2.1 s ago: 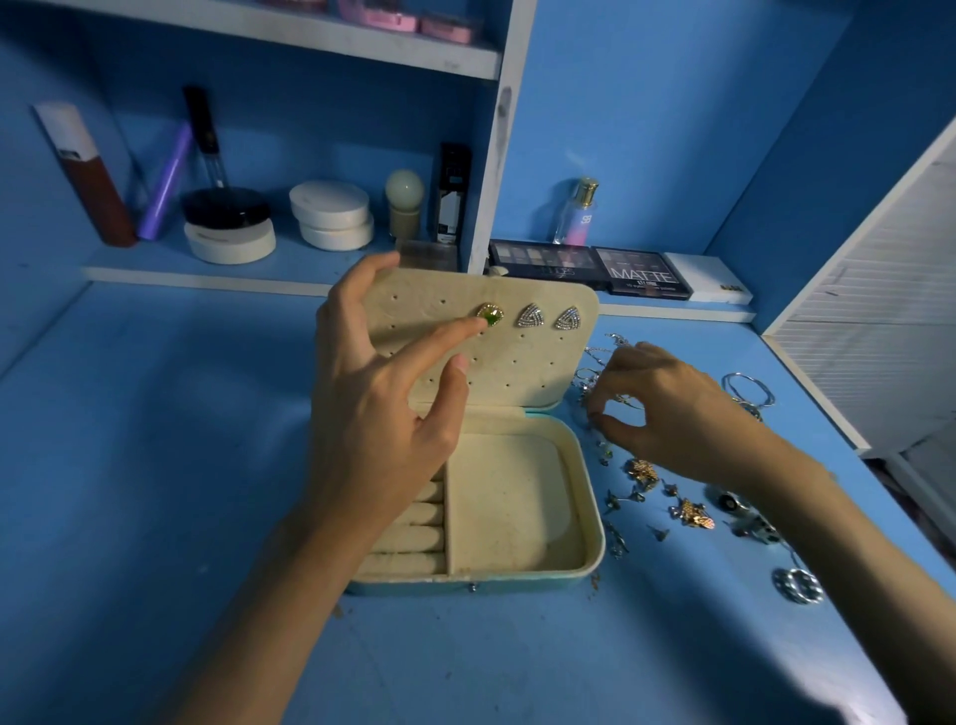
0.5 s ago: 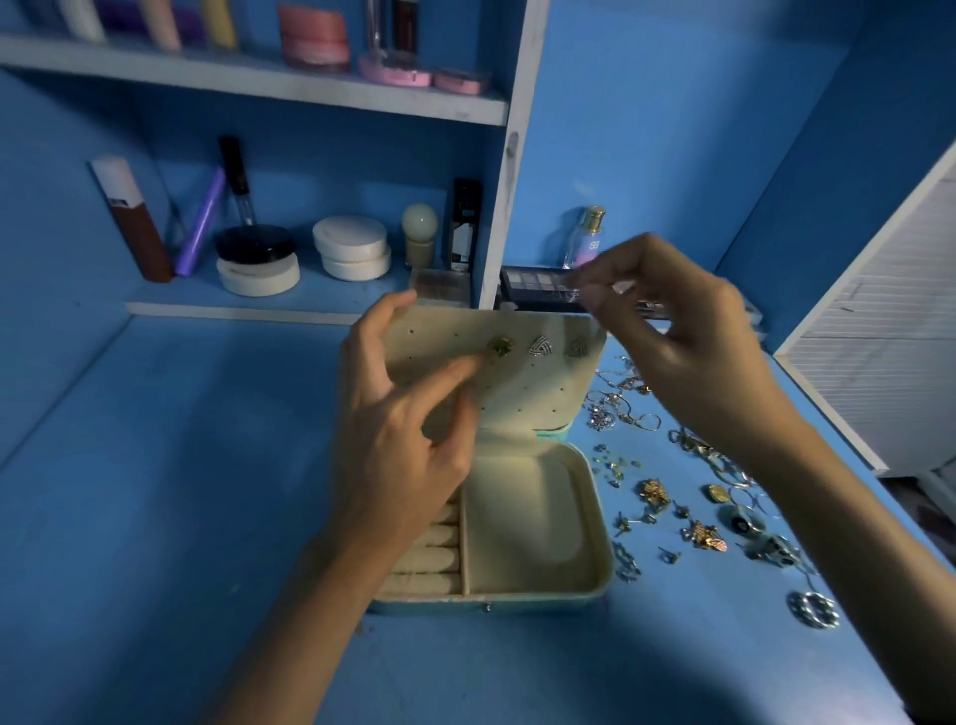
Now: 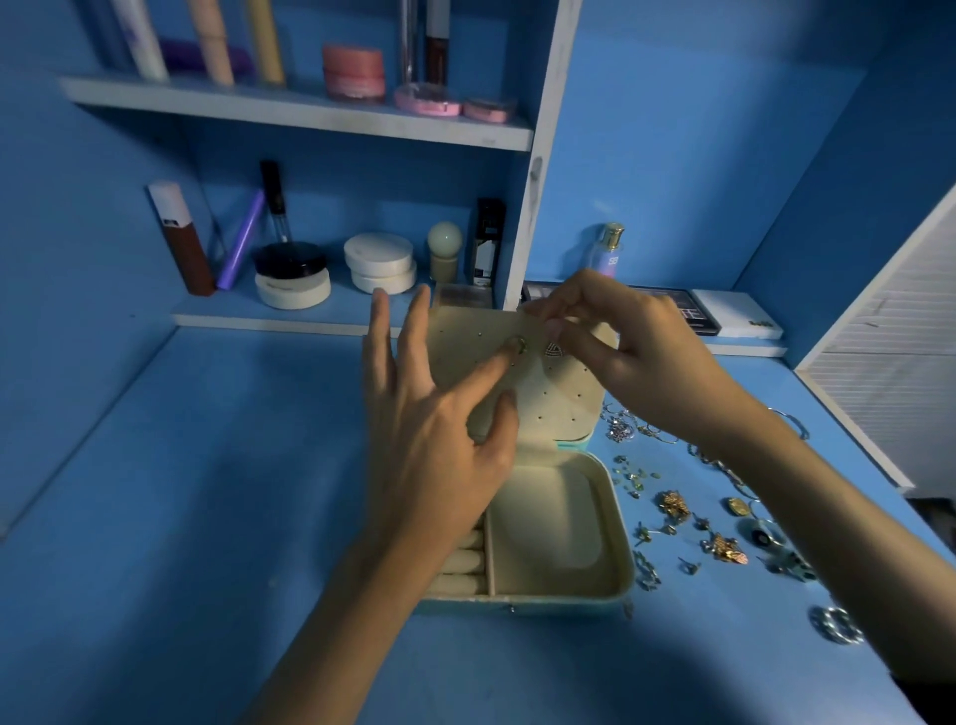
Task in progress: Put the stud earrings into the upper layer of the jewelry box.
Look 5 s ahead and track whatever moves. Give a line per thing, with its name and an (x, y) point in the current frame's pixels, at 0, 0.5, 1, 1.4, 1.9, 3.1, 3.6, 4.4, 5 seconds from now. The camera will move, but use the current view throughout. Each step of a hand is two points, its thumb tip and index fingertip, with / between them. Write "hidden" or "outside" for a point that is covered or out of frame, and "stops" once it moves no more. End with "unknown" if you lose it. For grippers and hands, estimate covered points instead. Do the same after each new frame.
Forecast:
cream perforated earring panel of the jewelry box: (515, 375) (515, 381) (510, 439) (509, 471) (506, 474) (502, 474) (517, 398) (503, 375) (509, 375)
round green stud earring: (518, 345) (525, 350) hidden hidden hidden hidden (530, 383) (518, 349) (518, 349)
left hand: (500, 385)/(508, 342) (491, 366)/(504, 342) (490, 418)/(490, 407) (500, 496)/(483, 450) (497, 502)/(477, 459) (492, 496)/(471, 447) (512, 419)/(477, 394) (441, 361)/(421, 304) (441, 367)/(423, 301)
right hand: (551, 324)/(542, 321) (559, 342)/(554, 337) (582, 473)/(578, 470) (534, 443)/(534, 451) (529, 474)/(519, 483) (524, 474)/(507, 476) (557, 368)/(547, 362) (534, 350)/(544, 317) (618, 323)/(630, 314)

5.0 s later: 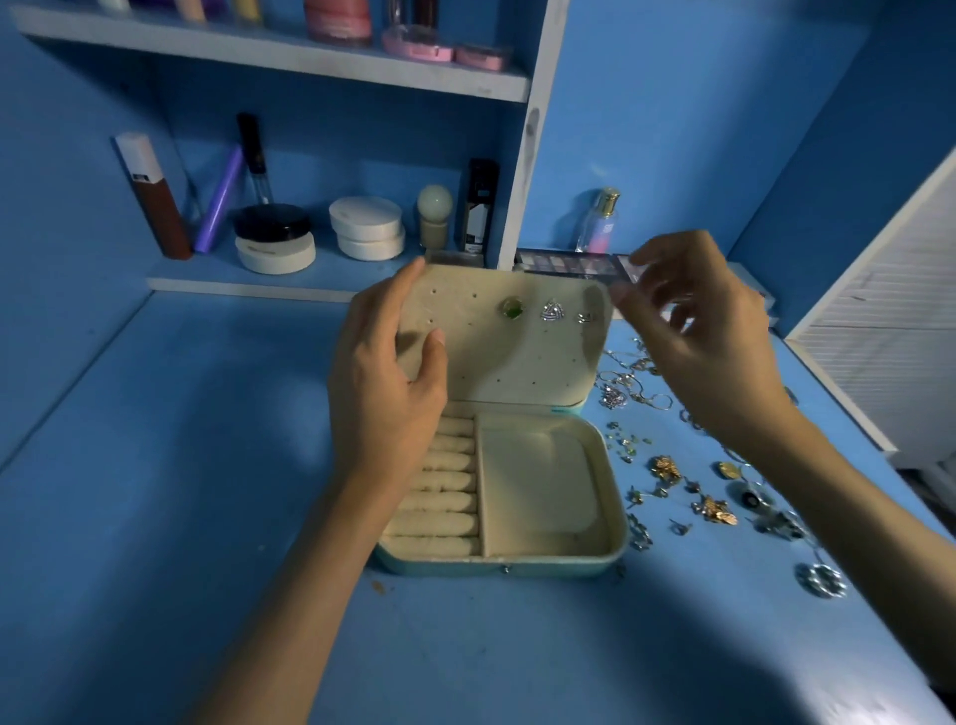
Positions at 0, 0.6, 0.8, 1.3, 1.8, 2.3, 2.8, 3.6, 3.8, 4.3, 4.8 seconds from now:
right hand: (615, 281)/(628, 271) (682, 484)/(664, 484) (677, 475)/(663, 464) (661, 479)/(653, 483) (652, 492)/(630, 489) (650, 511)/(609, 506) (697, 479)/(684, 482) (697, 464)/(683, 457) (670, 466)/(648, 451) (723, 461)/(703, 451) (708, 459)/(722, 464)

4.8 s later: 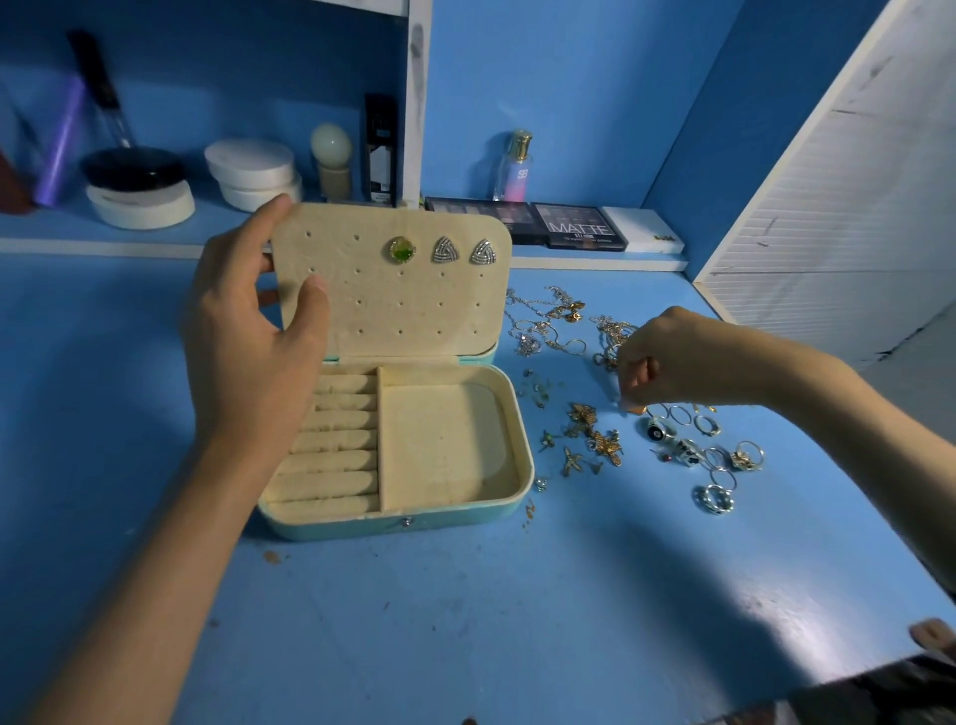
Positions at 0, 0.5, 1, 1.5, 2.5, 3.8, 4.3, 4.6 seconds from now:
round green stud earring: (633, 407) (518, 349) (356, 269) (341, 248) (339, 250) (346, 253) stops
left hand: (309, 273)/(283, 190) (311, 268)/(278, 188) (341, 233)/(321, 198) (338, 264)/(323, 208) (343, 268)/(325, 213) (358, 259)/(315, 210) stops
right hand: (618, 399)/(630, 402) (459, 357)/(455, 352) (357, 278)/(355, 265) (333, 251)/(356, 264) (351, 259)/(360, 261) (503, 272)/(492, 275) (555, 361)/(544, 367) (557, 375)/(541, 381)

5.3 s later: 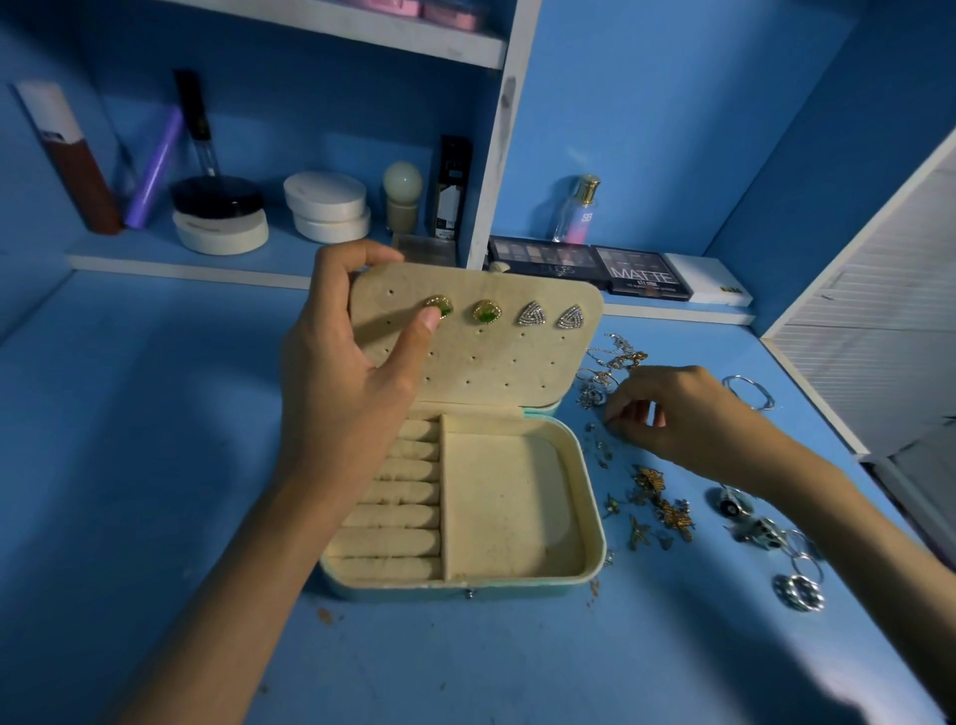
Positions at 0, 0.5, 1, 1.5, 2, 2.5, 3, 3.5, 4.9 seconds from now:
cream perforated earring panel of the jewelry box: (474, 336) (474, 336) (474, 347) (482, 397) (478, 401) (476, 404) (478, 407) (479, 408) (472, 335)
round green stud earring: (438, 306) (438, 307) (438, 325) (439, 352) (440, 380) (441, 409) (444, 409) (441, 411) (438, 299)
left hand: (437, 304)/(402, 261) (439, 305)/(401, 260) (438, 323)/(418, 278) (421, 393)/(396, 376) (423, 395)/(396, 377) (425, 397)/(397, 378) (425, 398)/(398, 381) (426, 400)/(401, 385) (411, 296)/(398, 238)
right hand: (612, 426)/(604, 428) (613, 427)/(606, 430) (613, 293)/(607, 304) (440, 361)/(439, 369) (442, 382)/(435, 388) (444, 386)/(432, 393) (440, 395)/(429, 401) (454, 398)/(446, 408) (610, 307)/(581, 358)

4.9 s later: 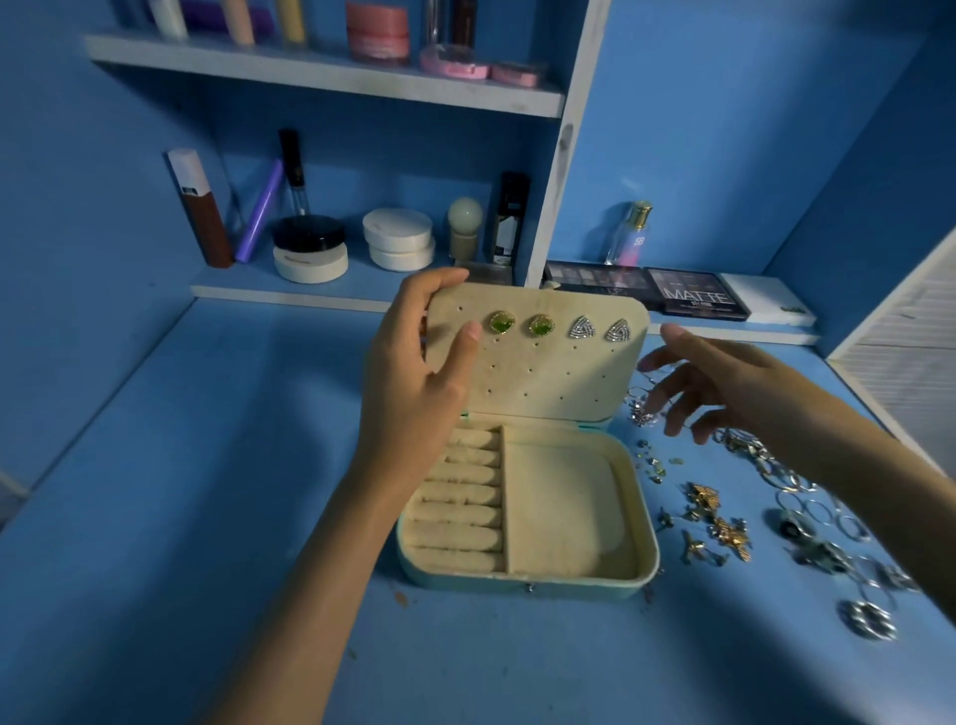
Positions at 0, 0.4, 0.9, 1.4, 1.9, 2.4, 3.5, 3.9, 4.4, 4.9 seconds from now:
slim metal stud earring: (693, 547) (693, 547) (693, 547) (693, 547) (693, 547) (693, 547) (687, 532) (540, 409) (468, 327) (455, 308)
ornate gold earring: (702, 496) (702, 496) (702, 496) (700, 495) (697, 486) (670, 483) (663, 482) stops
left hand: (478, 320)/(469, 271) (476, 335)/(469, 289) (473, 334)/(466, 290) (473, 333)/(462, 287) (474, 334)/(465, 289) (475, 334)/(465, 289) (473, 333)/(462, 287) (464, 335)/(467, 277) (435, 308)/(468, 269) (460, 309)/(473, 283)
right hand: (662, 329)/(633, 377) (684, 467)/(677, 471) (701, 492)/(678, 498) (691, 512)/(673, 489) (699, 483)/(694, 477) (668, 465)/(647, 458) (682, 520)/(671, 525) (547, 420)/(530, 402) (483, 321)/(477, 321) (475, 302)/(489, 305)

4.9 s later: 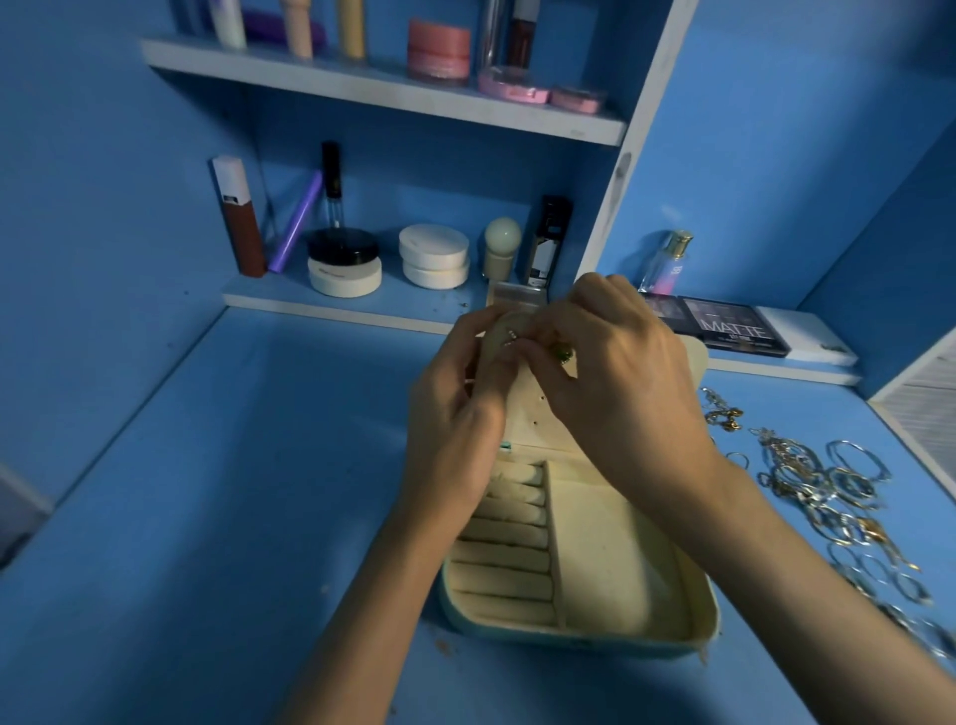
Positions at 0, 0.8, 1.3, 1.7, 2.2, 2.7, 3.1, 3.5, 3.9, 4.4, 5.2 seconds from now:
right hand: (532, 332)/(545, 336) (725, 399)/(712, 413) (736, 517)/(715, 530) (746, 530)/(725, 541) (708, 513)/(705, 513) (716, 496)/(703, 493) (707, 509)/(681, 513) (703, 514)/(686, 512) (730, 501)/(726, 502) (708, 501)/(697, 501) (686, 482)/(681, 488)

